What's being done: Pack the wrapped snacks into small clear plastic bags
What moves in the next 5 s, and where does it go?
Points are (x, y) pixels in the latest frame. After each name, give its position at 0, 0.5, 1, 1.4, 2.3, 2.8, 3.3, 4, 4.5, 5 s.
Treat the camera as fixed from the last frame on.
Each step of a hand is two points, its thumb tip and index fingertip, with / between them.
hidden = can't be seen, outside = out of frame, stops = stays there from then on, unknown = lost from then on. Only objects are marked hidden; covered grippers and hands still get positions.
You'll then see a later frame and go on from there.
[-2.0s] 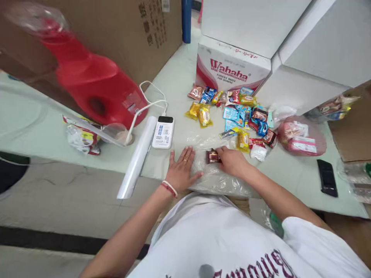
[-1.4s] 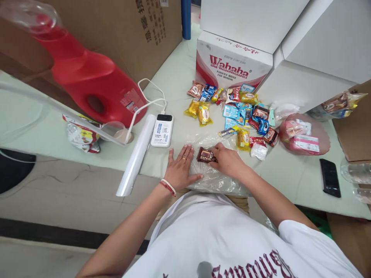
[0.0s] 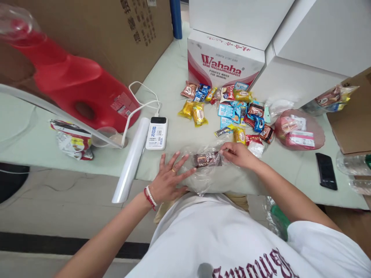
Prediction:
brown wrapped snack: (208, 159) (208, 159) (208, 159) (200, 157) (203, 155) (212, 152) (323, 125) (316, 126) (309, 128) (309, 128)
clear plastic wrap piece: (209, 166) (207, 154) (207, 153) (196, 157) (203, 156) (213, 152) (323, 125) (316, 126) (309, 128) (309, 128)
clear plastic wrap piece: (256, 149) (256, 149) (256, 149) (256, 149) (256, 149) (256, 149) (256, 149) (256, 149) (238, 153) (217, 163)
left hand: (185, 186)/(194, 171) (185, 155)/(183, 160) (187, 156)/(191, 152) (184, 152)/(184, 152) (204, 157)/(199, 155) (211, 159)/(211, 155) (189, 168)/(186, 165) (188, 171)/(189, 169) (209, 161)/(210, 167) (215, 159)/(215, 164)
right hand: (221, 151)/(222, 155) (226, 141)/(223, 140) (203, 136)/(203, 137) (209, 165)/(196, 160) (215, 156)/(210, 156) (209, 167)/(208, 151) (345, 120)/(344, 111) (296, 128)/(293, 125) (241, 159)/(237, 157) (218, 161)/(216, 159)

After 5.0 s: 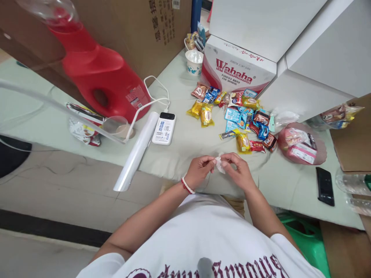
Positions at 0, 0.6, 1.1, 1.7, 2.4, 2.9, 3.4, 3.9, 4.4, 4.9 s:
clear plastic wrap piece: (220, 164) (215, 156) (215, 158) (220, 161) (216, 158) (210, 160) (212, 151) (216, 156) (220, 155) (219, 146)
left hand: (218, 160)/(217, 165) (211, 159)/(213, 161) (216, 160)/(214, 163) (205, 153)/(202, 158) (196, 149)/(196, 153) (207, 153)/(206, 156) (215, 152)/(211, 156) (201, 144)/(196, 149) (221, 163)/(211, 156) (209, 153)/(206, 164)
right hand: (221, 162)/(219, 160) (215, 160)/(216, 161) (217, 164)/(215, 163) (236, 159)/(233, 163) (240, 159)/(237, 158) (216, 156)/(213, 155) (213, 151)/(211, 154) (234, 143)/(234, 149) (237, 141)/(235, 146) (249, 136)/(242, 142)

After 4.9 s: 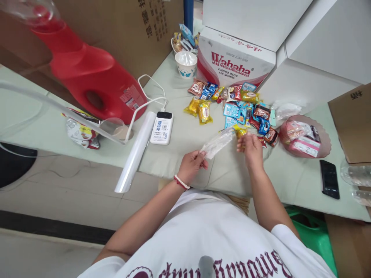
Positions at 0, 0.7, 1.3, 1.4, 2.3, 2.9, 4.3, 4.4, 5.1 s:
clear plastic wrap piece: (218, 144) (213, 155) (215, 155) (214, 155) (226, 143) (218, 141) (239, 133) stops
left hand: (208, 151)/(206, 162) (205, 155)/(199, 153) (205, 156)/(199, 161) (202, 157)/(198, 157) (216, 146)/(208, 147) (205, 135)/(198, 137) (225, 145)/(224, 150) (226, 147)/(225, 151) (223, 145)/(222, 148)
right hand: (248, 132)/(242, 138) (223, 162)/(228, 163) (227, 160)/(229, 159) (228, 159)/(229, 159) (238, 147)/(237, 150) (233, 157)/(232, 160) (229, 150)/(228, 152) (228, 150)/(227, 151) (226, 147)/(226, 149)

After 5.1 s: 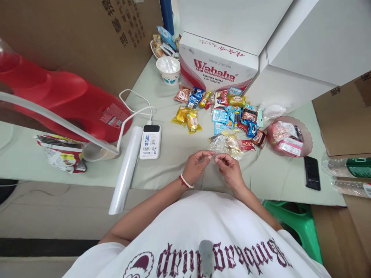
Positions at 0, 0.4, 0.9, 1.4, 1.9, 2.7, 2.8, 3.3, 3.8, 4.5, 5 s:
clear plastic wrap piece: (224, 147) (208, 153) (205, 156) (203, 151) (209, 161) (225, 168) (225, 168) (225, 168) (209, 165) (209, 164) (212, 155)
yellow wrapped snack: (232, 144) (232, 144) (232, 144) (232, 144) (232, 144) (259, 143) (251, 145) (276, 147) (214, 161) (217, 156) (217, 156)
left hand: (212, 157)/(212, 159) (188, 142)/(183, 146) (185, 149)/(181, 153) (203, 161)/(194, 146) (184, 157)/(179, 151) (192, 171)/(192, 154) (195, 172)/(205, 163) (202, 167)/(199, 149) (190, 170)/(199, 164) (179, 163)/(189, 149) (196, 152)/(194, 157)
right hand: (215, 159)/(216, 160) (223, 165)/(224, 166) (213, 160)/(218, 150) (209, 153)/(208, 154) (236, 158)/(237, 156) (255, 147)/(256, 141) (248, 147)/(249, 141) (285, 141)/(276, 140) (217, 175)/(218, 158) (231, 152)/(231, 155) (230, 151)/(232, 155)

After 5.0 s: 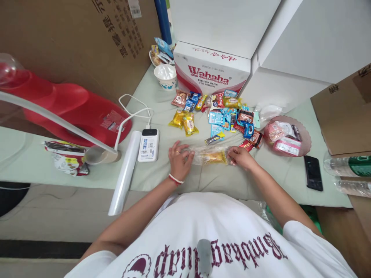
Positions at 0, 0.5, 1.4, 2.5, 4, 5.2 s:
clear plastic wrap piece: (208, 157) (210, 154) (217, 158) (288, 137) (294, 139) (294, 139)
yellow wrapped snack: (214, 158) (214, 158) (217, 159) (288, 138) (294, 139) (294, 139)
clear plastic wrap piece: hidden hidden hidden hidden (223, 144) (205, 152)
left hand: (193, 154)/(191, 159) (195, 154)/(192, 141) (211, 157)/(213, 159) (209, 163)/(208, 152) (206, 157)/(206, 152) (202, 151)/(203, 153)
right hand: (227, 153)/(229, 156) (216, 143)/(211, 143) (225, 160)/(221, 150) (289, 140)/(298, 136) (229, 143)/(232, 146) (211, 154)/(212, 153)

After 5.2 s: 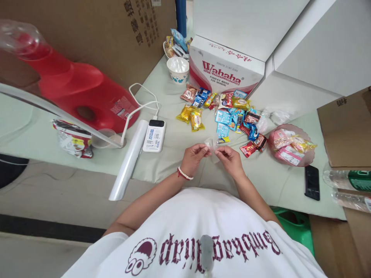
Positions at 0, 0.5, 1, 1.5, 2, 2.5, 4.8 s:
clear plastic wrap piece: (212, 148) (220, 152) (209, 154) (210, 153) (207, 151) (210, 153) (215, 156)
left hand: (209, 147)/(209, 149) (204, 148)/(206, 151) (203, 148)/(200, 152) (204, 150)/(205, 155) (207, 151)/(206, 157) (208, 152)/(208, 157) (200, 137)/(197, 143)
right hand: (217, 151)/(218, 151) (234, 156)/(234, 152) (209, 155)/(206, 155) (208, 157)/(208, 151) (208, 156)/(208, 154) (212, 156)/(214, 153) (234, 146)/(233, 149)

